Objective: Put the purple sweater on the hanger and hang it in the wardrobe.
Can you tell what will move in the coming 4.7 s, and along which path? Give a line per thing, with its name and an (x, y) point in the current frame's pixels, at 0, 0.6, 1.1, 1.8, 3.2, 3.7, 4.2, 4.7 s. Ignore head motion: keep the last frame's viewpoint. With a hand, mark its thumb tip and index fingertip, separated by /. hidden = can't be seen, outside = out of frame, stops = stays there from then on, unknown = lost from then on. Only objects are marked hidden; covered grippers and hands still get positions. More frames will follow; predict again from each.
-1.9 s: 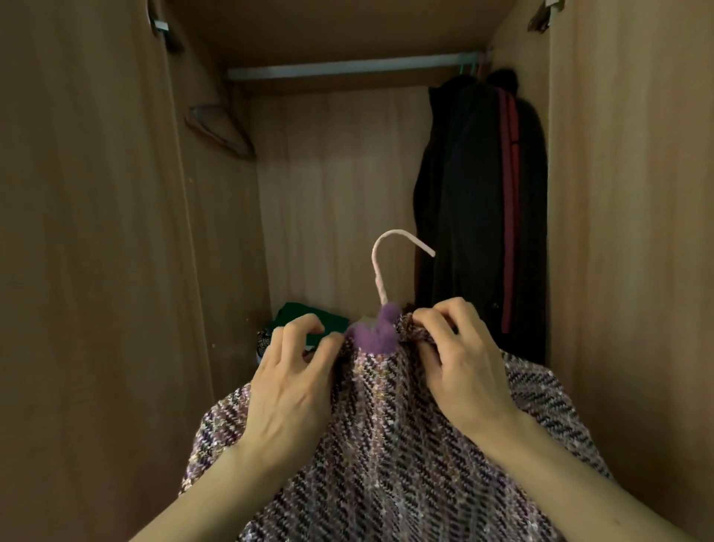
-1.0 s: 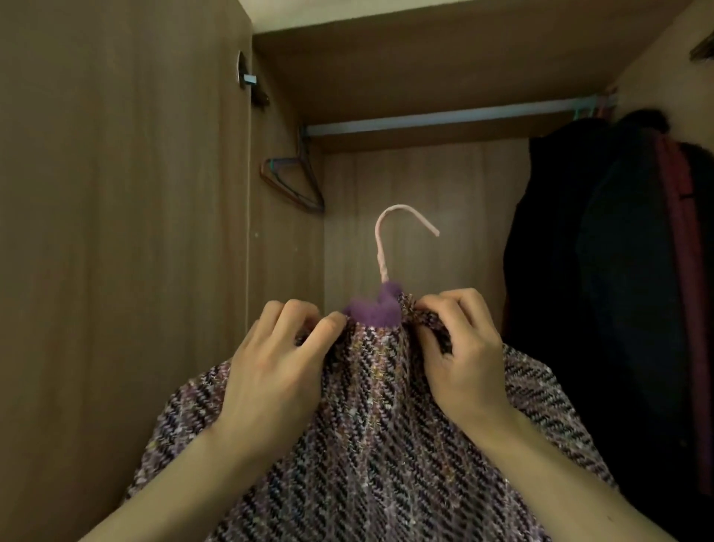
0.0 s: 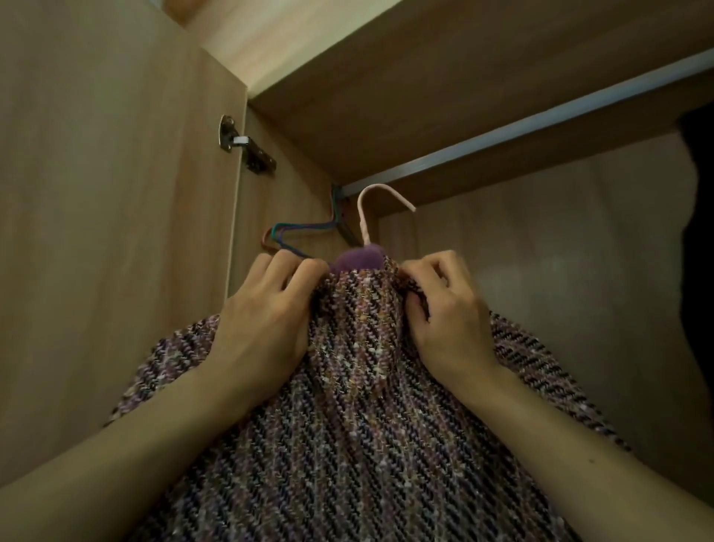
purple tweed sweater on pink hanger: (357, 425) (367, 335) (363, 285) (356, 300) (344, 362) (339, 376) stops
left hand: (309, 295)/(321, 272) (334, 252)/(339, 238) (344, 217)/(347, 209) (330, 239)/(335, 233) (351, 347)/(340, 296) (356, 400)/(349, 344) (359, 408)/(355, 349) (370, 430)/(370, 364)
right hand: (414, 288)/(402, 268) (394, 245)/(386, 234) (378, 209)/(375, 196) (367, 239)/(366, 225) (372, 338)/(381, 319) (360, 387)/(368, 362) (374, 401)/(386, 372) (373, 403)/(382, 367)

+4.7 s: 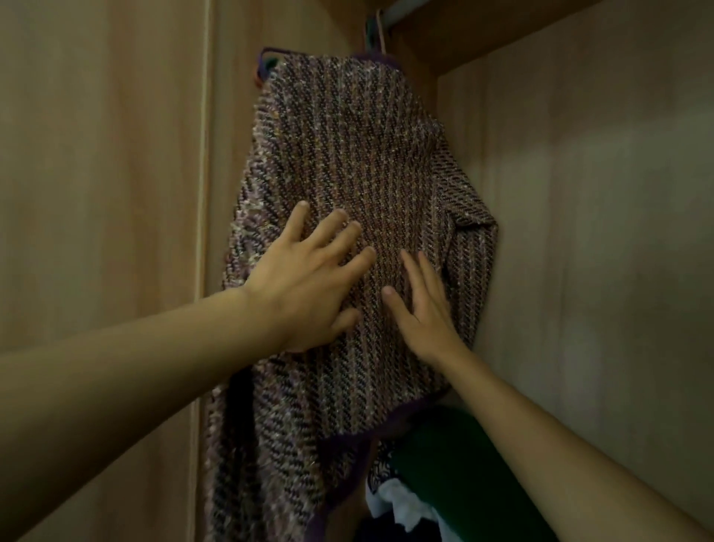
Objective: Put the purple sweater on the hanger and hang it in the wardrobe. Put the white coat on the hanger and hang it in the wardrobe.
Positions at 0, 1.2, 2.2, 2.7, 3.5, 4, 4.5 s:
right hand: (386, 286)/(404, 249) outside unknown

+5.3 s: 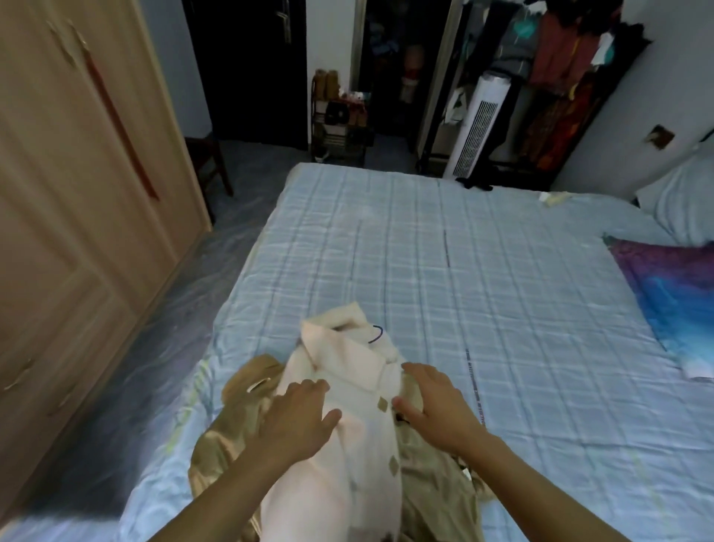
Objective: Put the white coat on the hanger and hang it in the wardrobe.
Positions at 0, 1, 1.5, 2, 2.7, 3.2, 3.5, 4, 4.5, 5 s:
white coat on purple hanger: (340, 436) (336, 415) (335, 422) (345, 410) (380, 415) (356, 406) (332, 390) (314, 382) (296, 382) (308, 394)
left hand: (341, 408)/(327, 388) (358, 372)/(323, 350) (355, 365)/(343, 353) (382, 348)/(378, 332) (413, 349)/(417, 326) (363, 326)/(367, 308) (298, 325)/(317, 284) (238, 347)/(273, 284) (169, 366)/(220, 303) (222, 352)/(243, 308)
right hand: (395, 396)/(403, 362) (369, 348)/(375, 339) (368, 353)/(376, 344) (369, 336)/(384, 343) (412, 334)/(420, 332) (358, 294)/(370, 298) (352, 290)/(352, 285) (447, 241)/(434, 200) (412, 259)/(391, 261) (408, 292)/(401, 279)

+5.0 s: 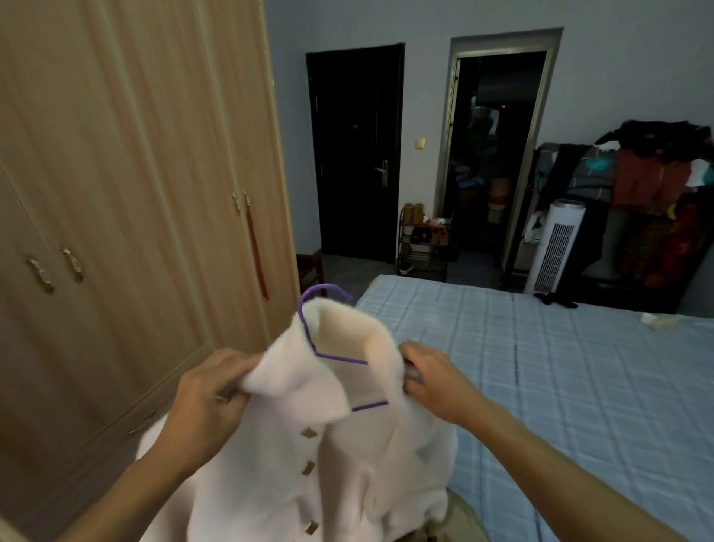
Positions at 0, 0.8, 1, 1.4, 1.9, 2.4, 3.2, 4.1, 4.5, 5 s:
white coat on purple hanger: (318, 458) (305, 472) (289, 456) (280, 456) (269, 508) outside hidden hidden hidden hidden
left hand: (250, 383)/(270, 362) (270, 371)/(274, 356) (243, 344)/(248, 329) (213, 340)/(216, 324) (217, 371)/(228, 355) outside unknown
right hand: (399, 378)/(392, 366) (334, 366)/(346, 353) (375, 357)/(336, 328) (370, 347)/(371, 348) (336, 360)/(328, 344) (169, 429)/outside unknown

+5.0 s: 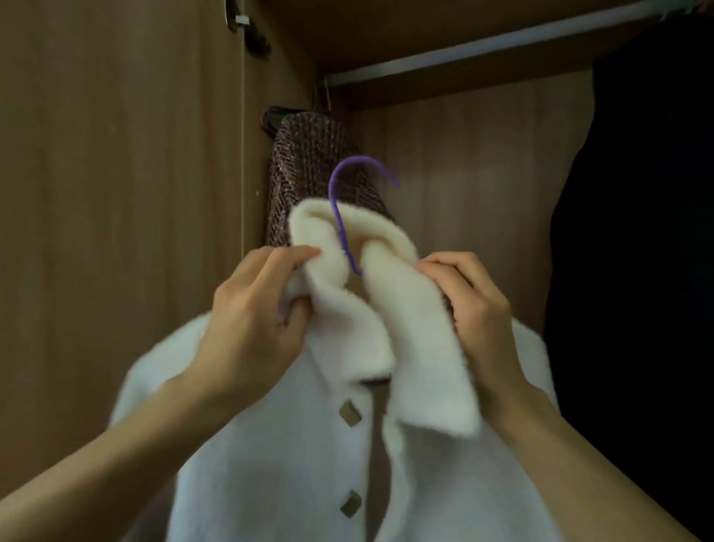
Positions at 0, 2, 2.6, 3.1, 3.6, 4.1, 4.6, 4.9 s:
white coat on purple hanger: (351, 436) (338, 179) (326, 196) (317, 211) (340, 234) (339, 236) (328, 240) (328, 240)
left hand: (294, 298)/(310, 252) (335, 98)/(340, 91) (339, 119)/(341, 110) (334, 165)/(335, 131) (345, 219)/(337, 187) (356, 255)/(338, 220) (334, 275)/(325, 243) (332, 272)/(331, 238)

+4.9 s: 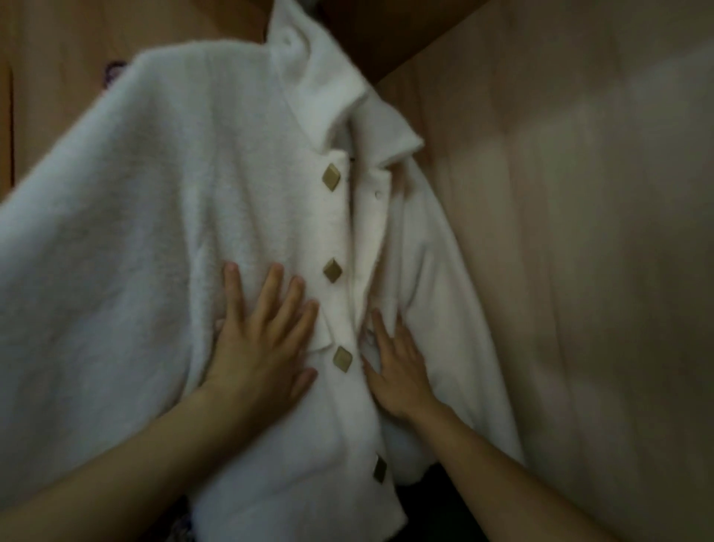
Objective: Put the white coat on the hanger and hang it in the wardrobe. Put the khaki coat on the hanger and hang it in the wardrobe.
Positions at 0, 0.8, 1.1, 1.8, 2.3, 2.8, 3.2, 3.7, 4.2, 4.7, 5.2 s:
left hand: (322, 364)/(317, 292) (335, 433)/(329, 329) outside/(326, 388) unknown
right hand: (357, 350)/(379, 306) (365, 378)/(388, 327) (375, 505)/(420, 400) unknown

